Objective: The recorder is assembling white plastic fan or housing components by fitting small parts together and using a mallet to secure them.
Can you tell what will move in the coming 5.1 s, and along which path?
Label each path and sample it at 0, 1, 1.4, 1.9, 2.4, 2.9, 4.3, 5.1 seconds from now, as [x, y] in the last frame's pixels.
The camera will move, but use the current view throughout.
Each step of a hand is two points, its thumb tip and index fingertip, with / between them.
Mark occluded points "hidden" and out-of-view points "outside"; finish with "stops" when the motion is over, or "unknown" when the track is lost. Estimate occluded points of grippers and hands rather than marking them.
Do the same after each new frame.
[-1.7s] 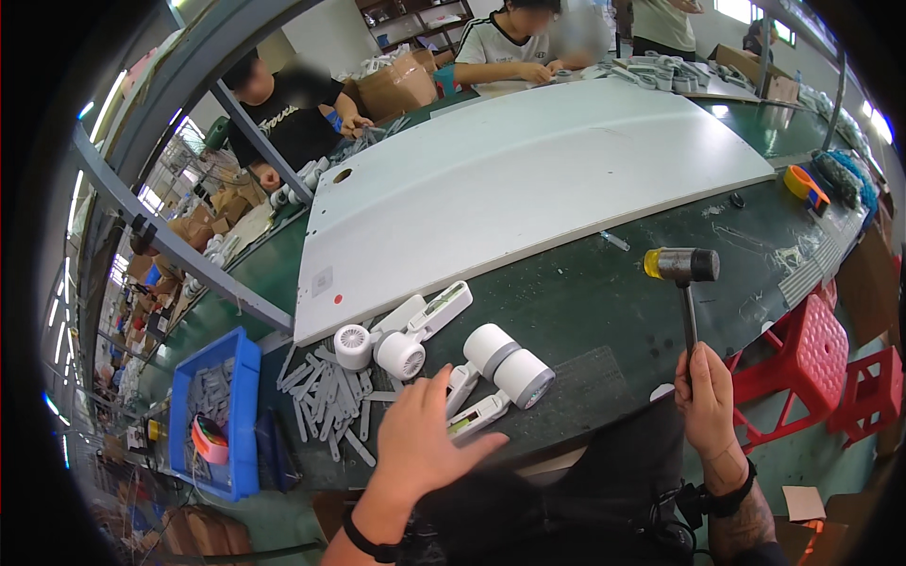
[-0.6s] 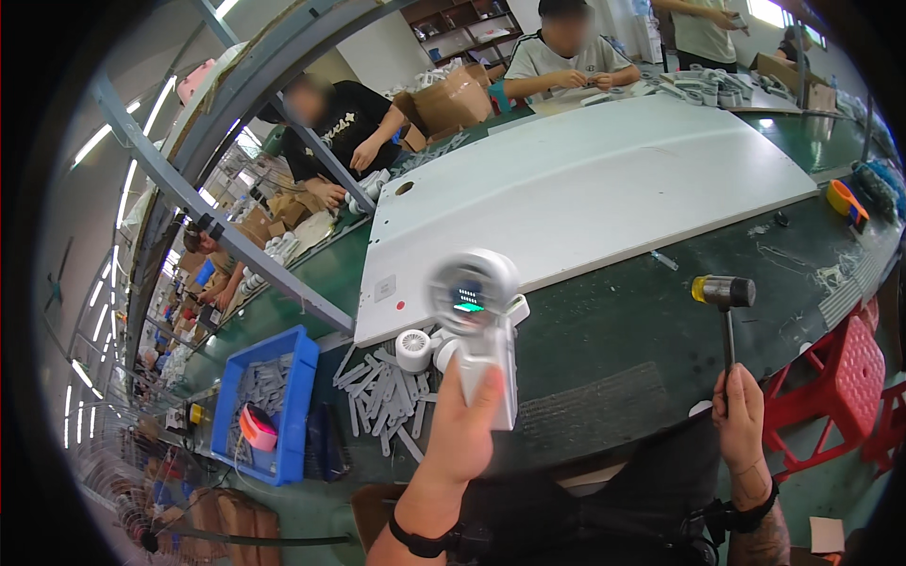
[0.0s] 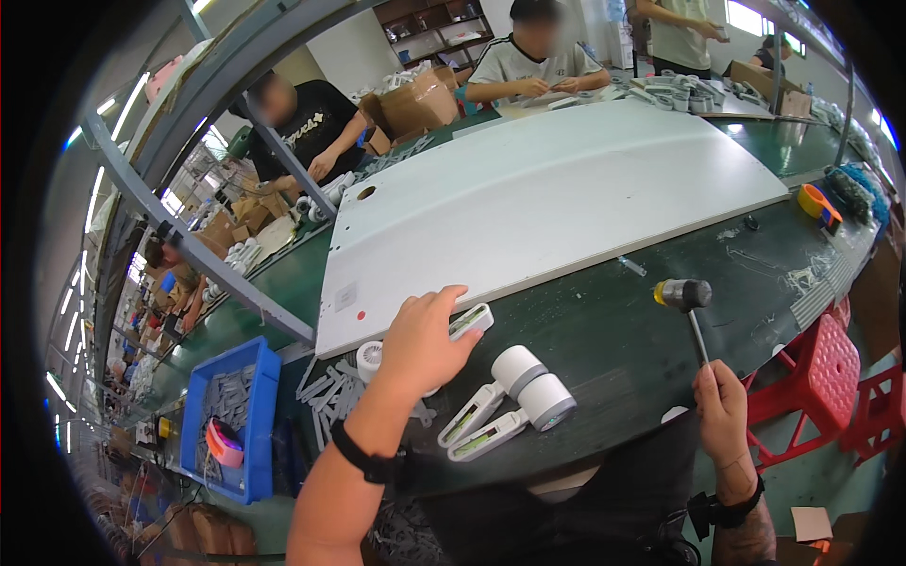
mallet with yellow and black head: [694, 325] [679, 362] [523, 449] [492, 425] [491, 429] [520, 431] [655, 385] [572, 438]
white handheld fan: [372, 359] [372, 359] [372, 359] [372, 359] [372, 359] [372, 359] [455, 299] [458, 293]
white handheld fan: [456, 333] [479, 349] [489, 356] stops
left hand: [473, 329]/[461, 287] [458, 394]/[448, 369] [461, 399]/[454, 383] [468, 401]/[460, 386] [466, 403]/[462, 386] [410, 383]/[382, 349] [429, 332]/[423, 334] [425, 330]/[453, 322]
right hand: [705, 367]/[699, 389] [682, 372]/[701, 378] [516, 407]/[524, 390] [496, 395]/[487, 379] [497, 396]/[491, 376] [528, 383]/[522, 361] [676, 356]/[689, 360] [609, 407]/[604, 351]

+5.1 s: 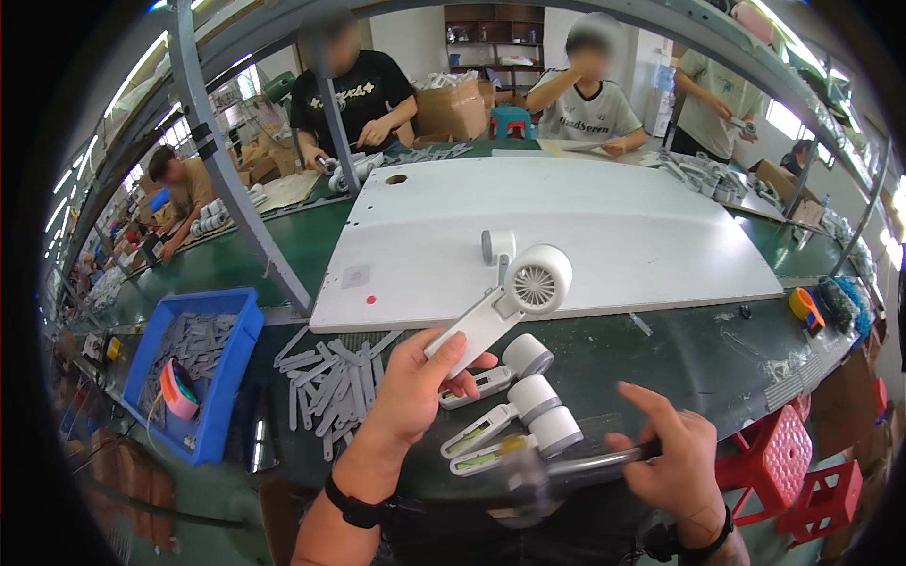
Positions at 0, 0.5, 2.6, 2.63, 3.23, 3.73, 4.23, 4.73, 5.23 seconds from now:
mallet with yellow and black head: [578, 466] [466, 444] [459, 332] [467, 353] [470, 362] [646, 346] [644, 359] [567, 318] [572, 314]
white handheld fan: [498, 308] [524, 345] [459, 347] [462, 345] [461, 346] [452, 337] [436, 325] [520, 404] [525, 395]
left hand: [459, 335]/[481, 334] [486, 372]/[484, 351] [442, 376]/[429, 364] [442, 376]/[430, 364] [444, 373]/[428, 362] [438, 361]/[435, 358] [407, 341]/[432, 338] [485, 442]/[489, 383] [454, 427]/[455, 386]
right hand: [614, 443]/[625, 392] [524, 431]/[490, 355] [541, 391]/[507, 345] [543, 392]/[508, 349] [549, 403]/[514, 367] [657, 405]/[663, 370] [653, 411]/[649, 391] [550, 434]/[564, 348] [535, 409]/[534, 393]

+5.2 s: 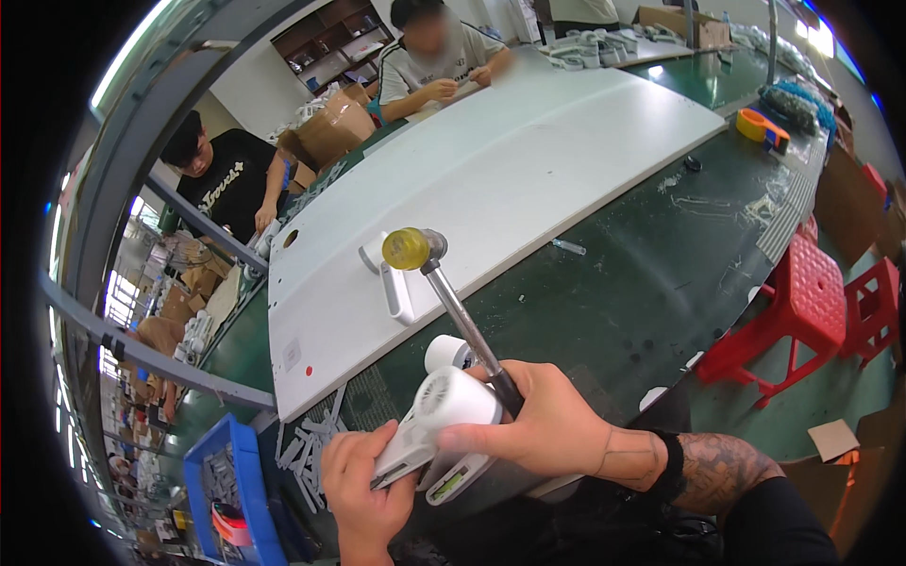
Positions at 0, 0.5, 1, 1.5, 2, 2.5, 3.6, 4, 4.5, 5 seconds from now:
mallet with yellow and black head: [450, 304] [650, 229] [623, 240] [625, 239] [638, 230] [636, 229] [638, 235] [631, 229] [635, 238] [734, 252]
white handheld fan: [428, 427] [381, 399] [412, 360] [428, 372] stops
white handheld fan: [389, 273] [389, 273] [389, 273] [389, 273] [381, 317] [385, 347] [396, 358] stops
white handheld fan: hidden hidden hidden hidden [316, 305] [316, 305] [358, 381] [336, 381] [300, 388] [573, 290]
left hand: [417, 460]/[391, 427] [369, 435]/[360, 423] [411, 394]/[396, 349] [350, 318]/[338, 316] [354, 360]/[357, 339] [390, 375]/[385, 381] [370, 362]/[371, 365] [326, 354]/[329, 378] [303, 369]/[307, 383] [583, 346]/[549, 303]
right hand: [444, 439]/[461, 403] [617, 316]/[621, 306] [616, 339]/[618, 323] [614, 335]/[619, 325] [621, 317]/[626, 312] [623, 305]/[625, 298] [625, 307]/[628, 299] [614, 312]/[616, 302] [618, 318]/[620, 310] [705, 321]/[693, 326]

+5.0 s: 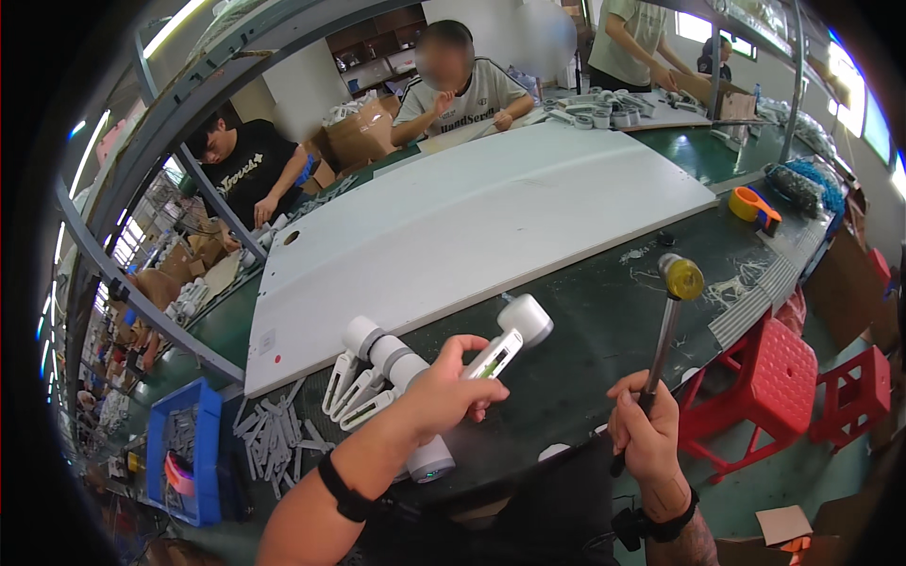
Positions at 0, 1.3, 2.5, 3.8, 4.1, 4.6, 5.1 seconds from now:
mallet with yellow and black head: [665, 333] [426, 427] [581, 430] [452, 468] [460, 455] [444, 473] [439, 469]
grey plastic cover strip: hidden hidden [316, 453] [394, 472] stops
left hand: [503, 390]/[489, 348] [378, 398]/[372, 369] [330, 457]/[327, 451] [405, 483]/[402, 469] [404, 484]/[399, 472] [404, 489]/[390, 472] [393, 495]/[375, 480]
right hand: [620, 392]/[609, 394] [443, 493]/[442, 423] [589, 483]/[595, 467] [509, 515]/[479, 469] [505, 515]/[473, 466] [505, 517]/[471, 473] [496, 520]/[456, 478]

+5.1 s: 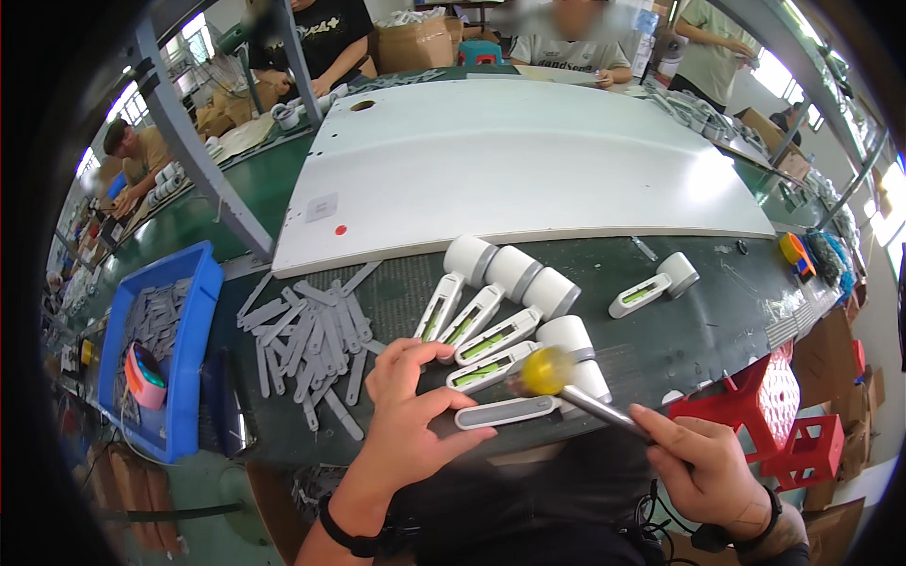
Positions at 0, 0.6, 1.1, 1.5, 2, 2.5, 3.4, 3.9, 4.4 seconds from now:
mallet with yellow and black head: [587, 402] [514, 427] [627, 392] [615, 410] [621, 415] [621, 390] [575, 356] [590, 346] [583, 329]
grey plastic cover strip: hidden hidden hidden [352, 395] [388, 365] [501, 359] [492, 364] stops
left hand: [482, 433]/[466, 413] [488, 434]/[464, 403] [329, 420]/[343, 412] [368, 395]/[363, 391] [386, 374]/[392, 365] [507, 362]/[516, 346] [504, 371]/[497, 353] [509, 377]/[500, 366] [476, 393]/[461, 366]
right hand: [643, 460]/[624, 412] [594, 467]/[568, 424] [664, 441]/[654, 402] [656, 453]/[646, 413] [656, 454]/[650, 415] [659, 440]/[652, 398] [640, 405]/[623, 358] [657, 400]/[636, 347] [645, 402]/[631, 340]

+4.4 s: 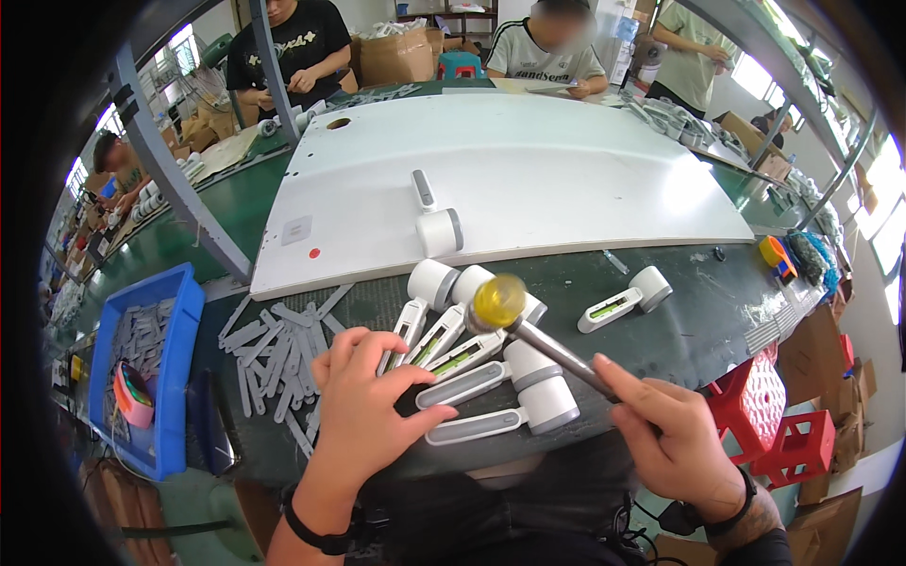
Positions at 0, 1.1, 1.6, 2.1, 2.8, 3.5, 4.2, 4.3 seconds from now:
mallet with yellow and black head: [549, 347] [556, 347] [615, 359] [601, 368] [579, 334] [543, 332] [523, 345] [524, 335]
grey plastic cover strip: [318, 411] [318, 411] [318, 409] [414, 349] [475, 344] [475, 343] [466, 347] [467, 345]
left hand: [449, 409]/[432, 383] [338, 400]/[324, 373] [326, 435]/[322, 419] [426, 354]/[432, 333] [485, 346]/[487, 330] [480, 356]/[471, 339] [454, 371]/[442, 349] [453, 371]/[440, 349]
right hand: [615, 417]/[597, 357] [611, 412]/[591, 365] [649, 416]/[639, 375] [635, 426]/[628, 383] [625, 399]/[616, 353] [606, 376]/[586, 334] [595, 390]/[569, 346] [597, 387]/[569, 343]

